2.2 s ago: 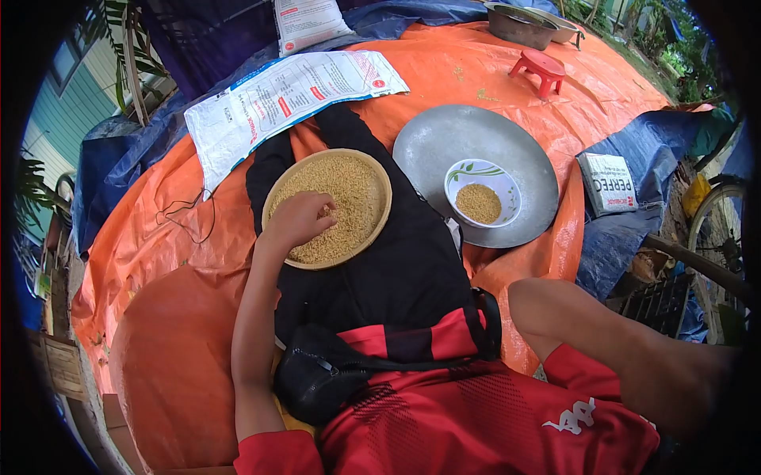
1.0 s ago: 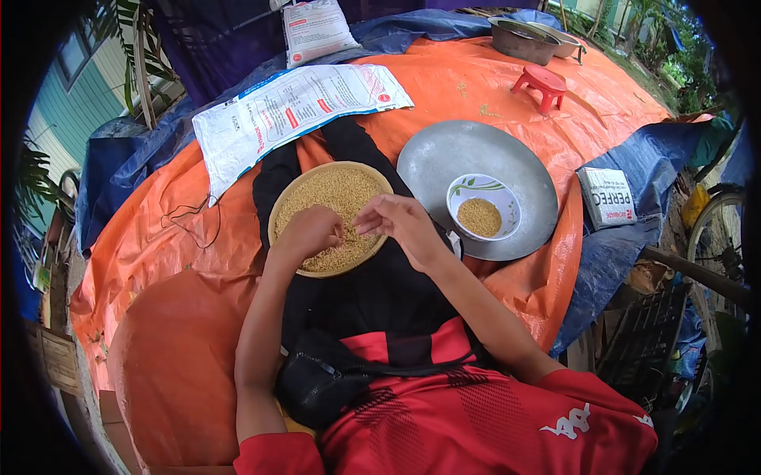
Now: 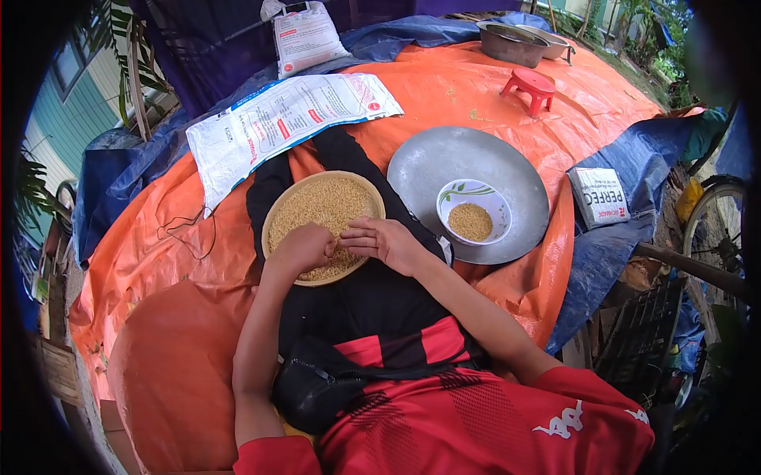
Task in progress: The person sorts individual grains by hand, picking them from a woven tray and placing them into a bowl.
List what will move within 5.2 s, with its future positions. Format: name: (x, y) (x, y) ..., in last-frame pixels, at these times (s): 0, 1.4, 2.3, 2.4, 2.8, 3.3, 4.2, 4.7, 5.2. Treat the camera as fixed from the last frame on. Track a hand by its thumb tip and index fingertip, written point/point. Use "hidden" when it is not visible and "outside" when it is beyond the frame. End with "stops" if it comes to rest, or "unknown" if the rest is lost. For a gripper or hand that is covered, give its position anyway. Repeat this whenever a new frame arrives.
left hand: (324, 261)/(323, 256) (338, 236)/(333, 229) (321, 244)/(321, 243) (321, 238)/(320, 235) (343, 230)/(337, 225) (326, 264)/(322, 255) (319, 248)/(317, 242) (315, 241)/(318, 241) (339, 222)/(342, 218)

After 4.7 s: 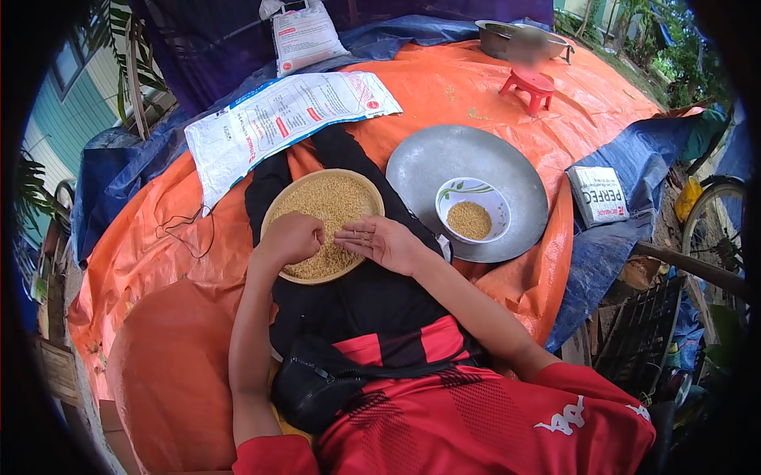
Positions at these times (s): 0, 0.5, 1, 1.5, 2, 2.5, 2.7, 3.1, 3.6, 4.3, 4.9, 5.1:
left hand: (314, 239)/(317, 239) (338, 220)/(342, 216) (354, 224)/(354, 218) (326, 231)/(323, 224) (322, 257)/(318, 251) (318, 251)/(318, 250) (317, 254)/(317, 252) (318, 254)/(317, 251) (316, 245)/(313, 244) (325, 247)/(319, 242) (323, 250)/(317, 249) (319, 254)/(317, 250)

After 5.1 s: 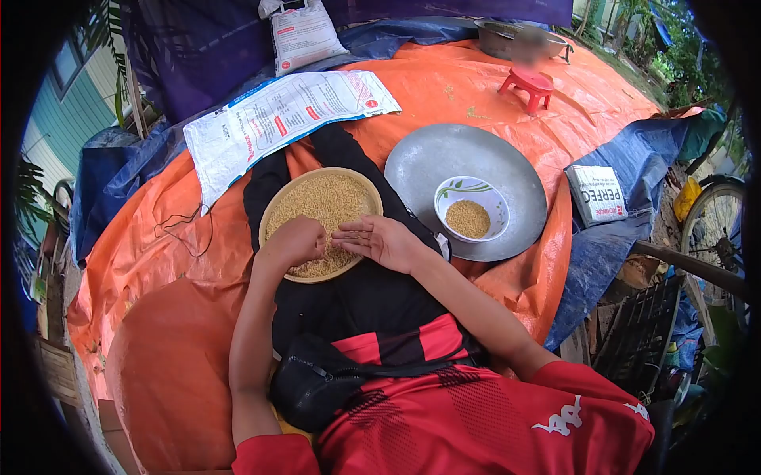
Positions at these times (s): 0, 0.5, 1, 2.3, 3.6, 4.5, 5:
left hand: (318, 253)/(315, 249) (312, 248)/(313, 246) (342, 231)/(339, 228) (335, 254)/(332, 242) (339, 233)/(332, 229) (321, 258)/(320, 254) (317, 245)/(317, 241)

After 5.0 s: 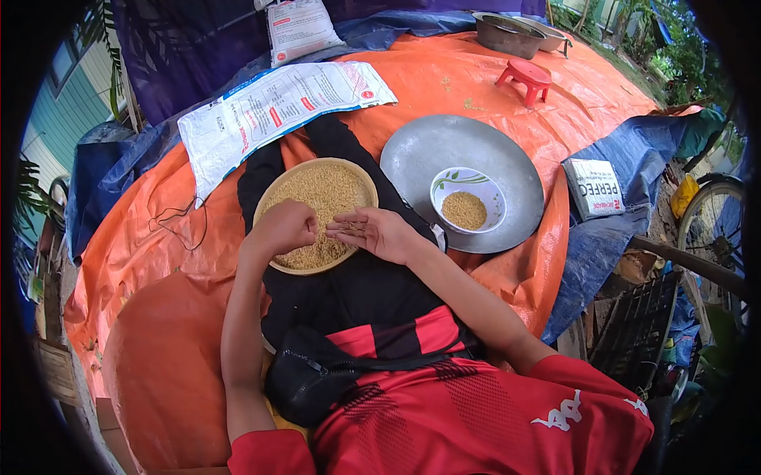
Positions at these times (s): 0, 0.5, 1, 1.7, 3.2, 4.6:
small handful of grains: (352, 228) (352, 229) (442, 169) hidden hidden hidden
left hand: (311, 236)/(311, 232) (337, 216)/(329, 210) (305, 274)/(295, 268) (295, 313)/(292, 306) (326, 212)/(326, 208) (326, 232)/(325, 228)
right hand: (357, 209)/(338, 220) (360, 207)/(338, 220) (454, 152)/(427, 156) (479, 172)/(468, 181) (367, 201)/(351, 204) (367, 203)/(345, 206)

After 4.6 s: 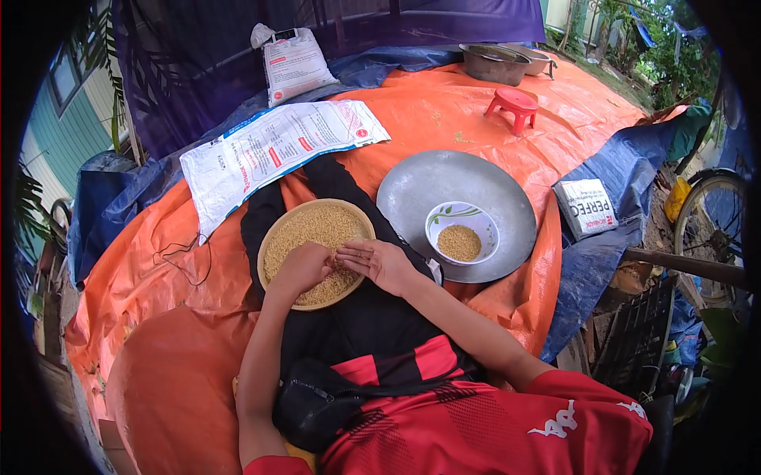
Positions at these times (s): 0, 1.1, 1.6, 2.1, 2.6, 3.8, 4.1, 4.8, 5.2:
left hand: (327, 269)/(326, 266) (322, 275)/(320, 268) (318, 274)/(320, 269) (318, 278)/(317, 271) (313, 270)/(311, 267) (319, 273)/(312, 266) (318, 277)/(316, 270) (322, 271)/(320, 267) (327, 277)/(324, 266)

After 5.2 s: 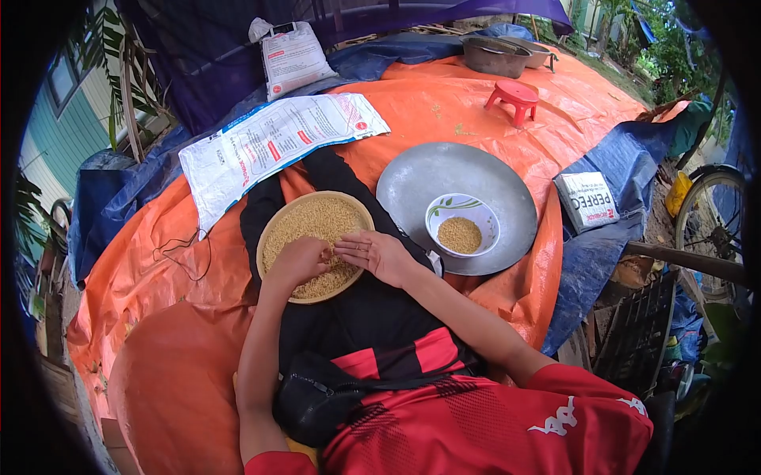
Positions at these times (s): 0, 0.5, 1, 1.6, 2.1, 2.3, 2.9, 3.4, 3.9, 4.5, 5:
left hand: (327, 270)/(323, 259) (314, 212)/(297, 173) outside (114, 385)/(46, 295) (118, 312)/(109, 272) (122, 303)/(116, 268) (255, 474)/(168, 426) (189, 431)/(122, 397) (358, 411)/(368, 377) (322, 269)/(317, 253) (328, 273)/(325, 267)

